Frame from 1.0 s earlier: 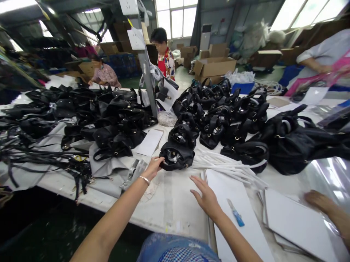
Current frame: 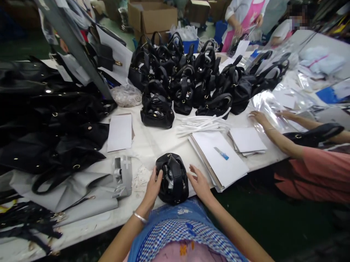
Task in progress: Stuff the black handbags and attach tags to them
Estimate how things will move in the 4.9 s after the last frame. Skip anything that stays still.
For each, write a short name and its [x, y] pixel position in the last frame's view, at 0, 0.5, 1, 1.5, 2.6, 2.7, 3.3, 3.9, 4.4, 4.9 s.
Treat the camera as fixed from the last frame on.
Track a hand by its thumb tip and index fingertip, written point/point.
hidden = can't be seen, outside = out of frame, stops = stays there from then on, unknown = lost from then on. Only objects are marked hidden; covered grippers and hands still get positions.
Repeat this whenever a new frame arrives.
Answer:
small black handbag: [172, 179] [177, 173] [178, 172] [179, 173] [178, 172] [181, 171] [181, 169] [178, 171] [180, 173] [181, 169]
left hand: [161, 171]/[157, 165] [178, 166]/[177, 155] [177, 165]/[177, 157] [185, 162]/[183, 151] unknown
right hand: [188, 174]/[189, 166] [189, 183]/[192, 170] [185, 180]/[184, 171] [194, 165]/[195, 158] [189, 176]/[186, 176] [188, 176]/[185, 175] [187, 181]/[184, 173] [192, 175]/[184, 173] [195, 165]/[186, 165] [177, 157]/[183, 162]

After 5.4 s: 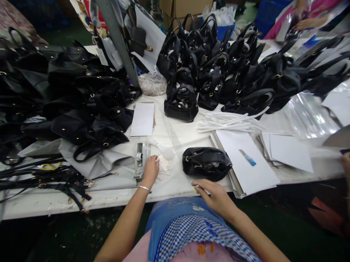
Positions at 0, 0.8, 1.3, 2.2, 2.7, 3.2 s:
white barcode tag with string: hidden [167, 169] [178, 180] [194, 184] [192, 179] [189, 166]
left hand: [158, 161]/[159, 158] [161, 169]/[160, 164] [178, 182]/[179, 179] [186, 186]/[189, 182] [190, 174]/[191, 175] [187, 163]/[188, 158]
right hand: [199, 189]/[192, 185] [175, 172]/[173, 166] [184, 174]/[179, 176] [195, 175]/[193, 174] [198, 177]/[196, 178] [195, 169]/[194, 167]

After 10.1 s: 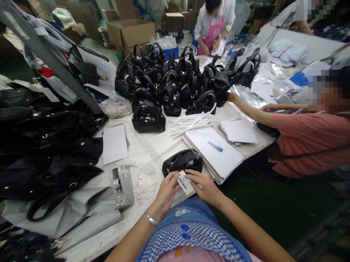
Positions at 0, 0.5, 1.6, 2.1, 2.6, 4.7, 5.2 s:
small black handbag: [183, 164] [182, 164] [187, 170] [186, 173] [187, 174] [186, 168] [186, 168]
white barcode tag with string: [185, 183] [187, 165] hidden hidden hidden hidden hidden
left hand: [179, 173]/[180, 174] [182, 178]/[183, 177] [192, 171]/[192, 170] [190, 170]/[188, 170] [193, 172]/[191, 173] [176, 167]/[174, 165] [176, 166]/[176, 165]
right hand: [192, 184]/[184, 176] [197, 169]/[187, 166] [204, 177]/[197, 171] [198, 180]/[193, 175] [194, 176]/[193, 174] [186, 171]/[183, 169] [183, 170]/[180, 171]

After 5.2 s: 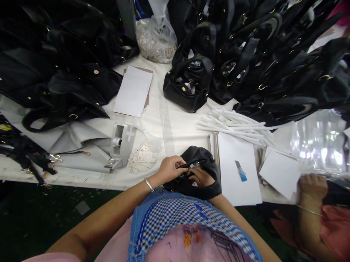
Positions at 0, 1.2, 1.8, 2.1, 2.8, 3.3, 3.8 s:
left hand: [186, 169]/[186, 167] [184, 157]/[184, 159] [187, 165]/[186, 160] [187, 172]/[188, 168] [182, 173]/[183, 169] [183, 173]/[182, 170] [181, 167]/[180, 168]
right hand: [191, 175]/[186, 172] [205, 189]/[202, 182] [195, 173]/[189, 168] [191, 171]/[190, 171] [188, 169]/[188, 173] [193, 169]/[188, 168] [189, 165]/[185, 164]

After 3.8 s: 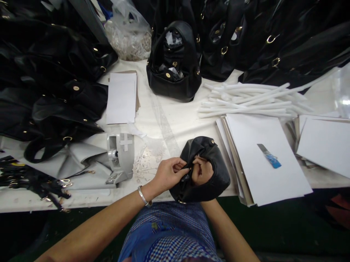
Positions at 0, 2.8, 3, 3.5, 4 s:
small black handbag: [199, 171] [209, 180] [216, 200] hidden hidden
left hand: [187, 168]/[187, 168] [203, 175]/[202, 161] [199, 179]/[199, 165] unknown
right hand: [197, 163]/[192, 163] [224, 190]/[206, 192] [234, 198]/[218, 201] [278, 111]/[267, 109] [346, 125]/[328, 115]

